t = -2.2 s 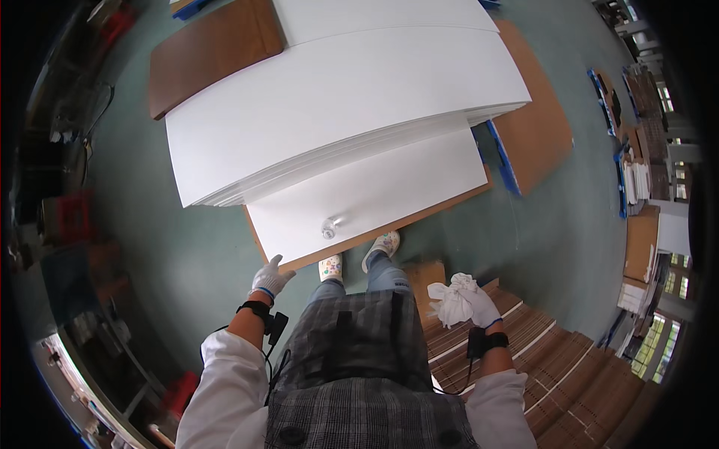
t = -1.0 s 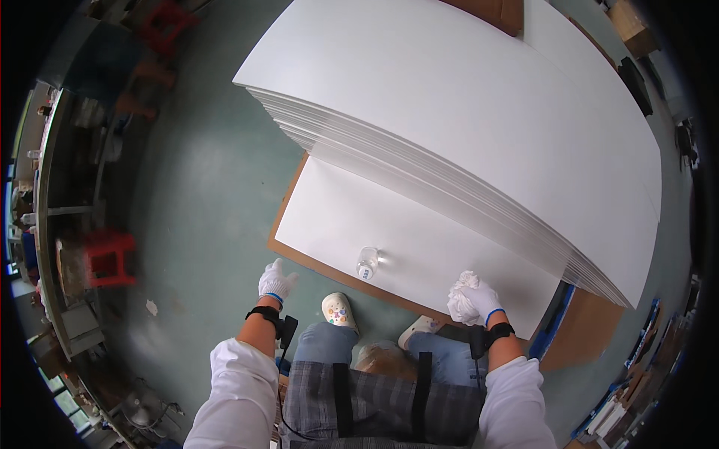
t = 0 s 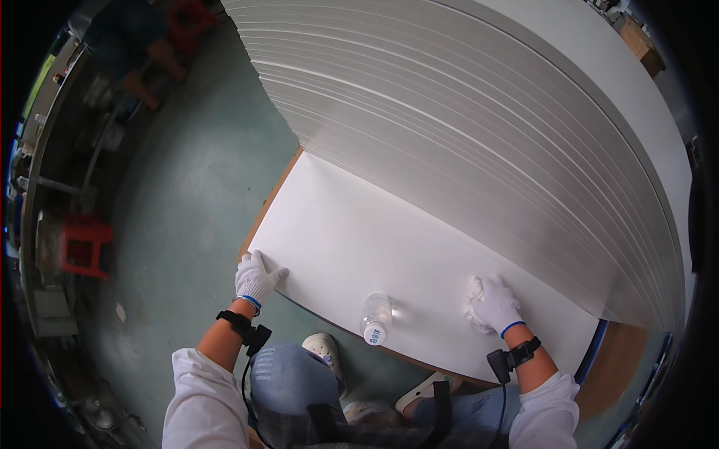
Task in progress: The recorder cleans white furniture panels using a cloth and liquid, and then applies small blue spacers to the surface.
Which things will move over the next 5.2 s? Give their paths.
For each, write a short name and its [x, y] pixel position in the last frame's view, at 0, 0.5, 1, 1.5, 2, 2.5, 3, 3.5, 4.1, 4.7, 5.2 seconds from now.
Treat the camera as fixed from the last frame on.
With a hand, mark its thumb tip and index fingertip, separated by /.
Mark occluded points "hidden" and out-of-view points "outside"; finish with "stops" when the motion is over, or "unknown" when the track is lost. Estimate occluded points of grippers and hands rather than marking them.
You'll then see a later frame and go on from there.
white cleaning cloth: [479, 304] [477, 308] [493, 297] [495, 292] [297, 354] [463, 307] [503, 307] [479, 325] [445, 325] [439, 336] [391, 320]
clear plastic bottle with white cap: [376, 318] [376, 318] [376, 322] [326, 286] [224, 269] [279, 285] [344, 339] [346, 339] [312, 302] [307, 287] [288, 280]
long white furniture panel: [413, 275] [412, 302] [423, 294] stops
left hand: [284, 272]/[257, 257] [266, 278]/[250, 252] [370, 339]/[363, 283] [345, 305]/[333, 272] [238, 274]/[226, 245] [298, 292]/[280, 252] [318, 319]/[330, 307] [317, 323]/[334, 304] [312, 308]/[309, 262] [326, 298]/[313, 249] [318, 290]/[299, 239]
right hand: [476, 302]/[484, 284] [475, 303]/[482, 288] [498, 284]/[509, 281] [463, 288]/[488, 269] [296, 349]/[289, 324] [465, 330]/[486, 313] [496, 328]/[513, 320] [481, 347]/[481, 329] [431, 341]/[441, 336] [422, 335]/[435, 321] [378, 331]/[389, 316]

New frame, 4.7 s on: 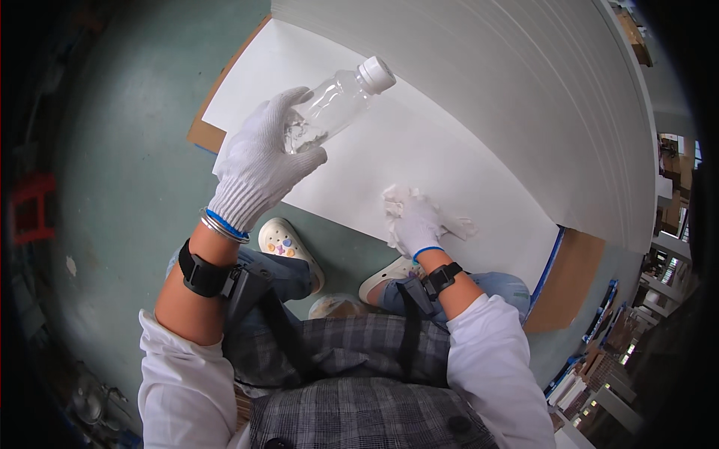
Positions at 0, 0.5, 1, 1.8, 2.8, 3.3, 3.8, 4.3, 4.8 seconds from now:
white cleaning cloth: [413, 217] [363, 199] [335, 189] [233, 228] [274, 203] [254, 238] [284, 140] [308, 174] [478, 185]
clear plastic bottle with white cap: [329, 109] [316, 95] [296, 93] [181, 109] [189, 108] [175, 102] [174, 98] [187, 93] [247, 86]
left hand: [317, 154]/[300, 98] [310, 142]/[286, 83] [297, 143]/[266, 84] [212, 140]/[168, 103] [219, 134]/[180, 102] [207, 129]/[166, 101] [209, 120]/[164, 95] [217, 122]/[175, 88] [264, 132]/[236, 74]
right hand: [396, 215]/[408, 201] [349, 212]/[360, 196] [317, 203]/[322, 186] [233, 224]/[230, 221] [280, 177]/[271, 170] [250, 230]/[242, 232] [265, 158]/[266, 128] [323, 148]/[313, 139] [463, 221]/[476, 176]

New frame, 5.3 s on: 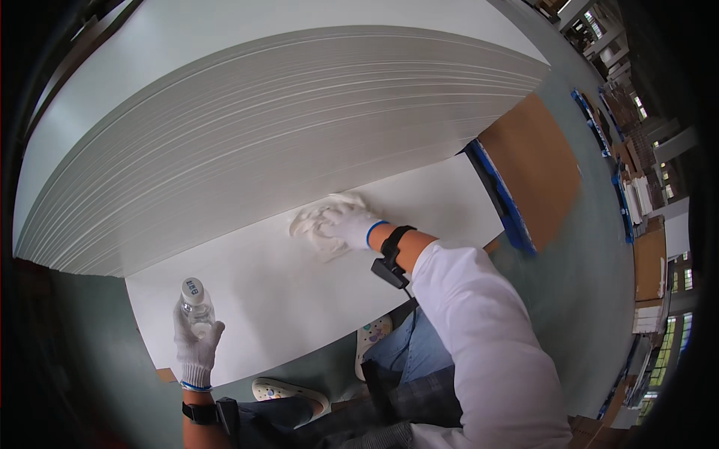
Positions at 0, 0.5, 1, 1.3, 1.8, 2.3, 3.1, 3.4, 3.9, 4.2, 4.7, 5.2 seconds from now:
white cleaning cloth: [326, 224] [528, 208] [416, 209] [460, 192] [529, 262] [452, 221] [417, 210] [329, 245] [270, 324] [295, 258] stops
clear plastic bottle with white cap: [198, 310] [225, 315] [242, 305] [253, 312] [247, 317] [249, 311] [207, 338] [191, 339] [163, 349] [47, 308] [60, 81] [60, 91]
left hand: [217, 326]/[185, 296] [245, 331]/[216, 300] [262, 326]/[229, 293] [265, 330]/[243, 294] [264, 333]/[235, 302] [271, 322]/[242, 297] [235, 342]/[200, 325] [218, 341]/[184, 323] [192, 348]/[156, 334] [89, 286]/[52, 268] [101, 75]/[73, 77] [200, 274]/[148, 249]
right hand: [338, 241]/[324, 229] [534, 205]/[522, 198] [403, 206]/[407, 189] [455, 182]/[467, 171] [536, 252]/[538, 255] [440, 230]/[455, 216] [410, 217]/[413, 200] [325, 259]/[325, 252] [263, 329]/[265, 315] [309, 297]/[294, 264] stops

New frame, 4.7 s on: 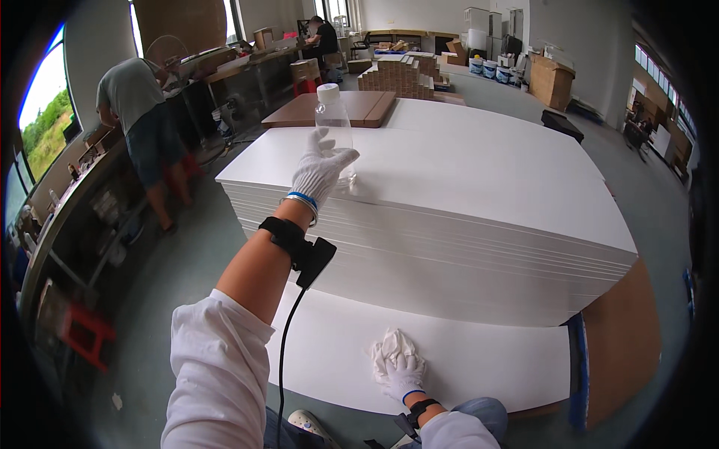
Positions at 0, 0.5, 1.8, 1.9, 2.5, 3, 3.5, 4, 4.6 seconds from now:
left hand: [357, 152]/[328, 129] [352, 315]/[322, 277] [175, 320]/[188, 329] [140, 319]/[159, 337] unknown
right hand: [385, 389]/[389, 360] [387, 385]/[391, 356] [396, 359]/[418, 368] [406, 353]/[434, 364] [230, 288]/[253, 286] [265, 276]/[270, 276] [175, 253]/[181, 256] [132, 236]/[137, 239] [68, 216]/[72, 218]

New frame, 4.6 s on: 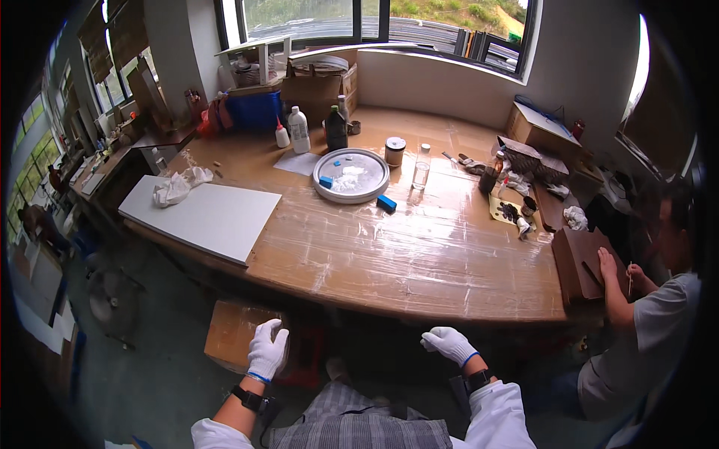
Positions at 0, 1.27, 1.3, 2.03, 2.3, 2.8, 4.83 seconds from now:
blue rectangular block: [386, 203] [391, 200] [390, 198] [366, 156] [359, 153] [357, 151] [348, 162]
left hand: [285, 331]/[278, 322] [306, 242]/[298, 223] stops
right hand: [424, 335]/[425, 345] [393, 210]/[396, 205] [392, 209]/[395, 204] [377, 167]/[373, 151] [370, 164]/[365, 150] [369, 158]/[360, 149] [361, 170]/[351, 162]

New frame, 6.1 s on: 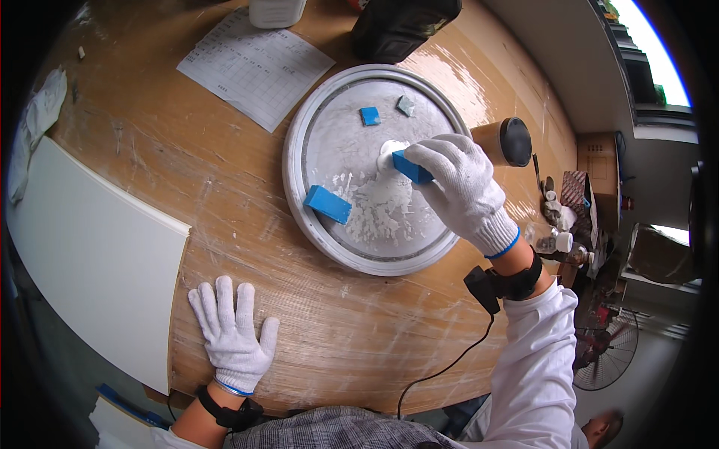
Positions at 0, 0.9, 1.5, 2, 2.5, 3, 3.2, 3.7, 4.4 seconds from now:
blue rectangular block: [412, 166] [409, 163] [404, 164] [404, 164] [401, 165] [440, 178] [436, 182] [412, 171] [409, 173]
right hand: [426, 178]/[413, 153] [418, 174]/[408, 147] [413, 177]/[403, 148] [415, 178]/[399, 148] [411, 175]/[399, 145] [468, 169]/[441, 170] [463, 173]/[437, 171] [409, 174]/[430, 147] [403, 175]/[423, 151]

